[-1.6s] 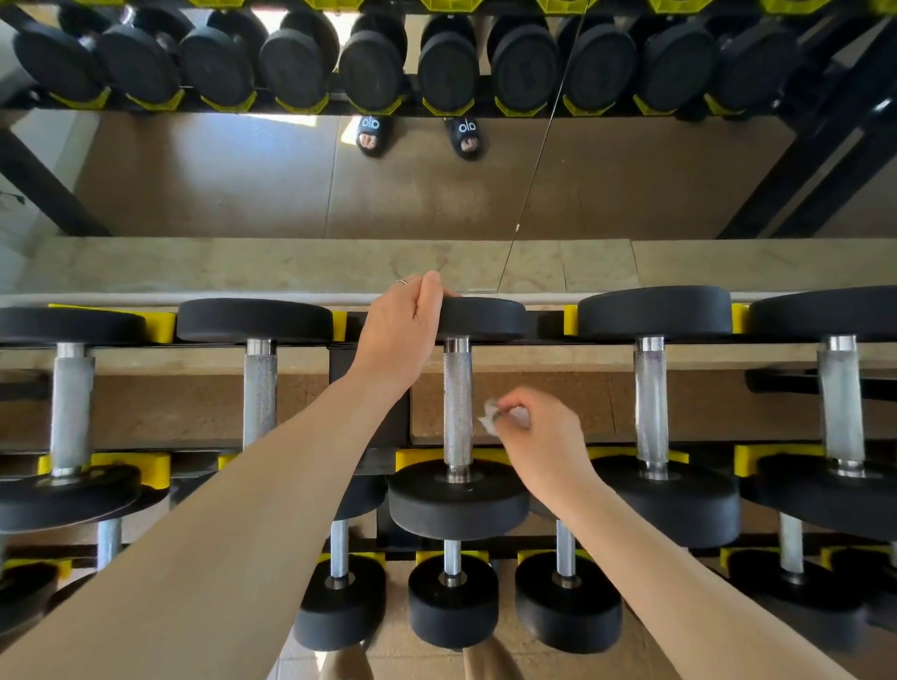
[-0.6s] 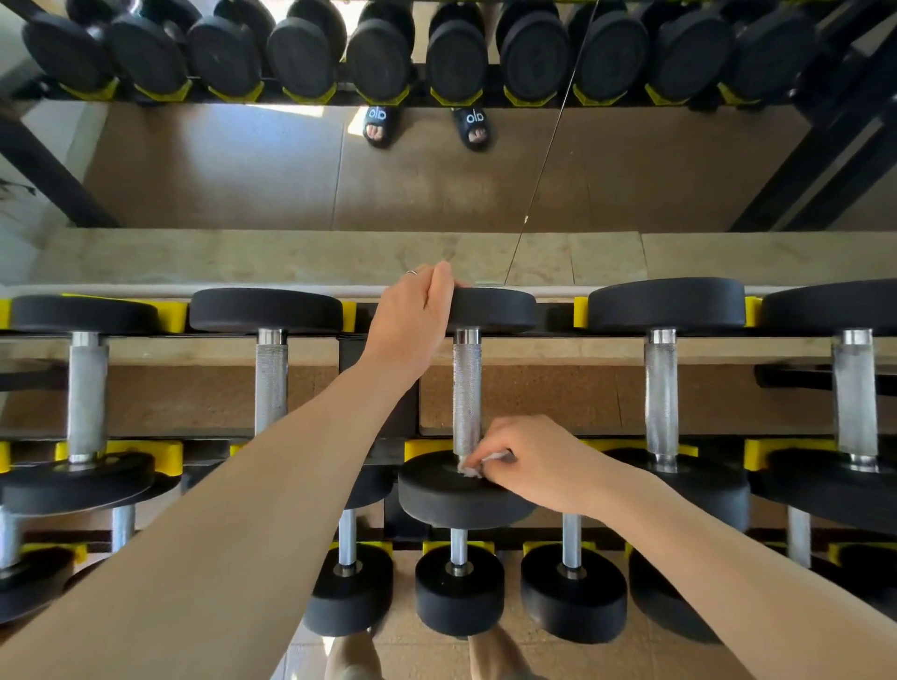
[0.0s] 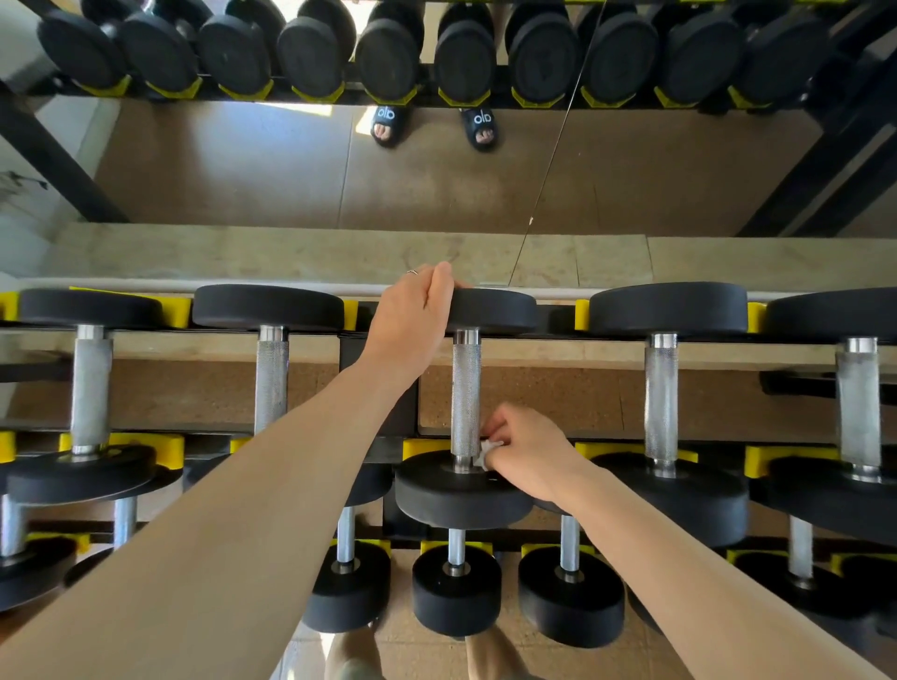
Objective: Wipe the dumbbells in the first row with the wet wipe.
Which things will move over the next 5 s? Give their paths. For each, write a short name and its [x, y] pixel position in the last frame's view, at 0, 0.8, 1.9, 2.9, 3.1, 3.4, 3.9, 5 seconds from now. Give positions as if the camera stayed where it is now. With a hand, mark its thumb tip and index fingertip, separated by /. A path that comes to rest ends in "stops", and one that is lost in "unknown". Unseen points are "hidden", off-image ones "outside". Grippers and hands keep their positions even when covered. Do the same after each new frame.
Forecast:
white wet wipe: [489, 451] [506, 429] hidden [660, 339] [675, 347] [678, 371] [681, 353] [674, 366]
left hand: [441, 269]/[464, 299] [443, 267]/[453, 305] [498, 265]/[495, 299] [676, 271]/[662, 305] [665, 271]/[668, 301] [661, 267]/[668, 297] [658, 269]/[667, 294] [658, 268]/[658, 302]
right hand: [491, 459]/[480, 432] [510, 431]/[493, 428] [560, 471]/[561, 459] [663, 394]/[656, 354] [681, 376]/[675, 347] [670, 363]/[662, 343] [680, 354]/[685, 346] [668, 367]/[656, 361]

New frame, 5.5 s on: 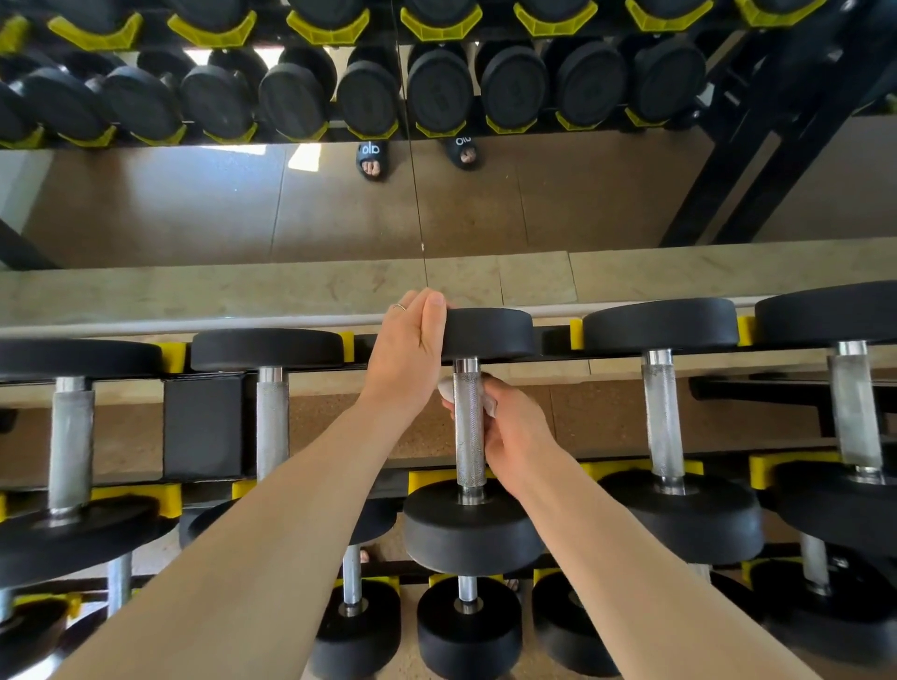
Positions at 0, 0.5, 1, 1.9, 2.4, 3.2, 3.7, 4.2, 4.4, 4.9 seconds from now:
white wet wipe: [476, 395] [490, 386] [453, 384] [477, 403] [435, 445] [478, 472] [451, 492] [502, 495] [491, 487] [493, 495]
right hand: [468, 382]/[456, 384] [478, 377]/[477, 363] [469, 440]/[451, 399] [477, 422]/[472, 407] [439, 433]/[432, 426] [481, 465]/[475, 474] [469, 492]/[450, 500] [512, 484]/[480, 487] [498, 485]/[483, 492] [501, 491]/[491, 460]

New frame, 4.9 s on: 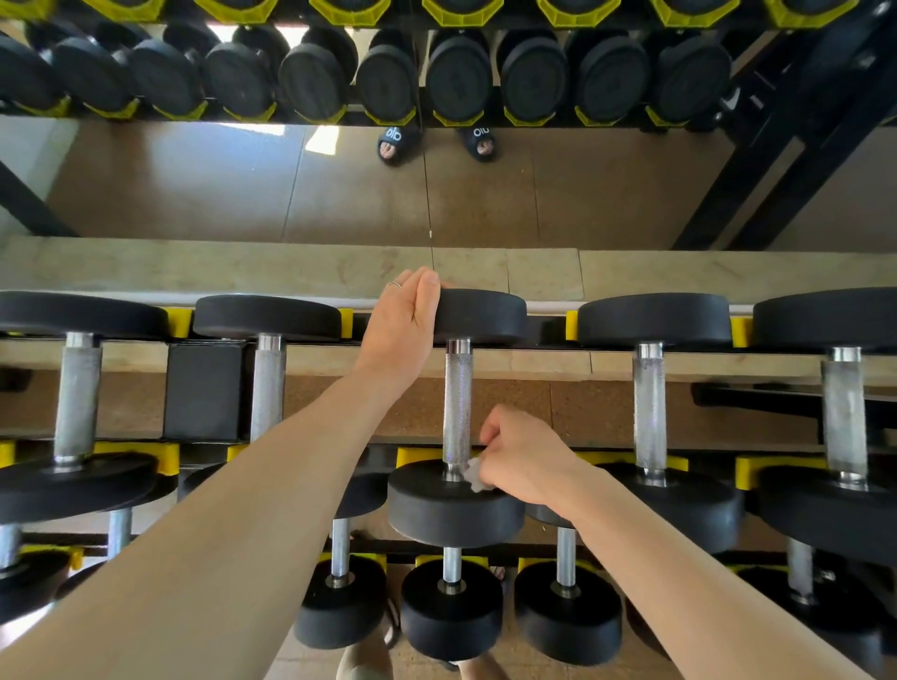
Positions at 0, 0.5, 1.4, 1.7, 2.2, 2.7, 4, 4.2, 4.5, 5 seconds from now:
white wet wipe: [475, 474] [467, 472] [453, 469] [641, 383] [676, 352] [671, 353] [668, 369] [652, 377] [637, 384] [665, 366]
left hand: [430, 274]/[437, 310] [430, 275]/[440, 310] [432, 277]/[444, 308] [603, 261]/[600, 262] [654, 264]/[653, 303] [674, 278]/[648, 295] [643, 271]/[646, 304] stops
right hand: [483, 470]/[476, 440] [437, 416]/[425, 391] [458, 458]/[472, 435] [658, 380]/[643, 366] [652, 398]/[638, 361] [650, 407]/[649, 359] [657, 371]/[668, 355] [660, 374]/[664, 363] [644, 391]/[643, 382] [663, 369]/[670, 354]

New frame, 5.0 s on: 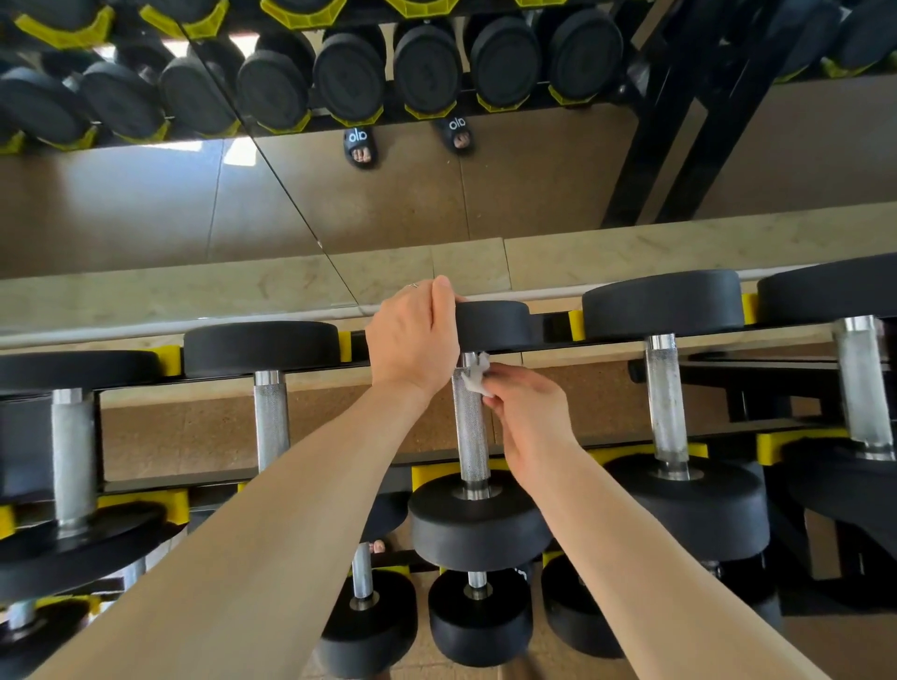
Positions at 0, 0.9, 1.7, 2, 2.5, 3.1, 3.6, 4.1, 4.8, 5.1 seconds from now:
white wet wipe: [476, 374] [476, 398] [484, 485] [458, 493] [432, 493] [494, 486] [487, 485] [446, 496] [469, 490] [510, 440]
right hand: [478, 377]/[477, 363] [489, 399]/[480, 383] [501, 465]/[493, 470] [470, 478]/[470, 473] [436, 483]/[455, 499] [503, 478]/[500, 499] [507, 481]/[505, 495] [453, 491]/[460, 496] [469, 480]/[500, 433] [512, 434]/[522, 419]

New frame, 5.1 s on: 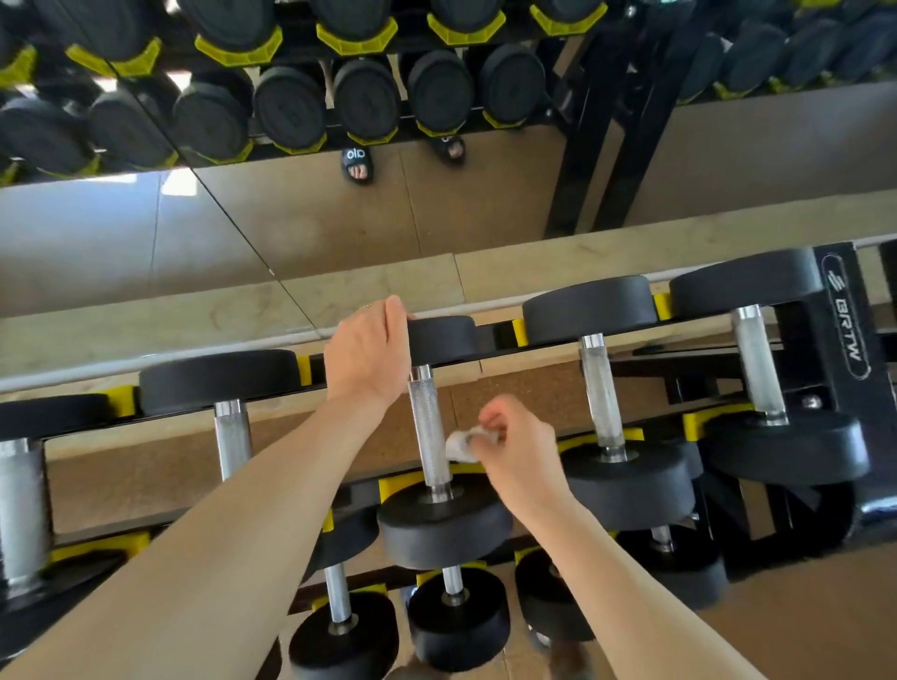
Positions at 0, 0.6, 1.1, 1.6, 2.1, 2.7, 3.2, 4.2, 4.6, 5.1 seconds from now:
white wet wipe: [467, 443] [606, 352] [605, 354] [606, 348] [619, 344] [607, 342] [606, 345] [589, 370] [636, 365] [632, 413]
left hand: [394, 314]/[396, 325] [598, 271]/[593, 265] [582, 267]/[583, 300] [589, 264]/[592, 297] [587, 265]/[591, 297] [579, 268]/[592, 297] [573, 270]/[591, 300] [569, 271]/[574, 303] stops
right hand: [468, 437]/[477, 422] [622, 349]/[622, 341] [608, 367]/[599, 338] [605, 352]/[591, 346] [612, 349]/[610, 339] [604, 361]/[598, 351] [610, 336]/[606, 339] [597, 384]/[590, 367] [645, 370]/[640, 364] [636, 411]/[625, 412]

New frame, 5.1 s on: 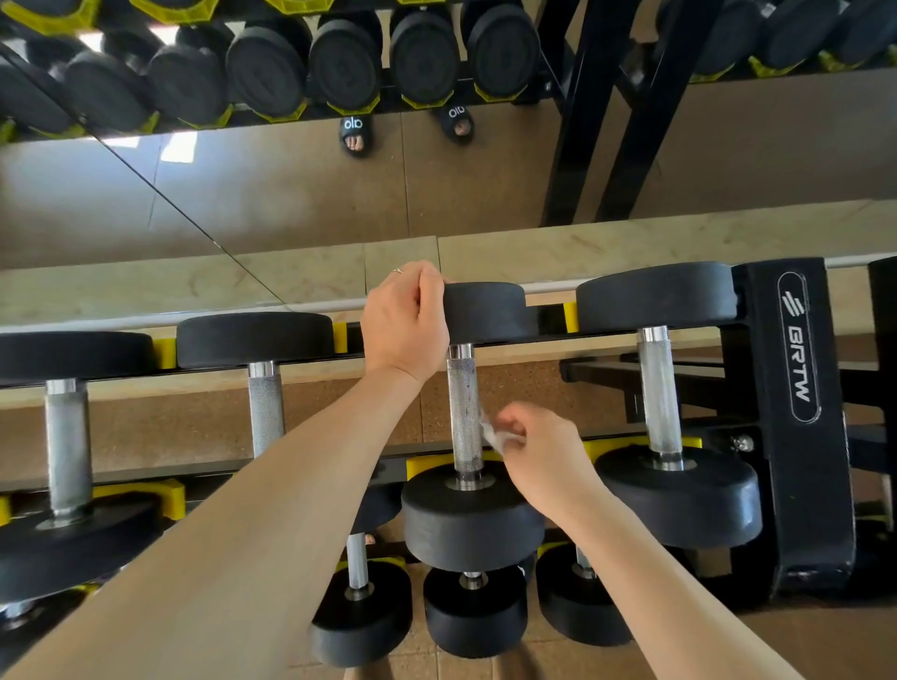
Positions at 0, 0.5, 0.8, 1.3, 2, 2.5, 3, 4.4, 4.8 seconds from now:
white wet wipe: [498, 436] [428, 472] [427, 483] [483, 462] [451, 486] [526, 433] [604, 378] [680, 349] [678, 340]
left hand: [423, 271]/[434, 308] [424, 272]/[433, 309] [423, 271]/[434, 309] [425, 270]/[434, 308] [420, 269]/[431, 309] [422, 271]/[436, 305] [443, 263]/[450, 296] [645, 244]/[666, 270] [654, 239]/[660, 267]
right hand: [501, 435]/[491, 435] [453, 462]/[433, 461] [457, 482]/[443, 462] [487, 464]/[493, 495] [447, 494]/[446, 488] [403, 479]/[448, 494] [595, 405]/[603, 368] [663, 381]/[650, 342] [650, 403]/[654, 336]

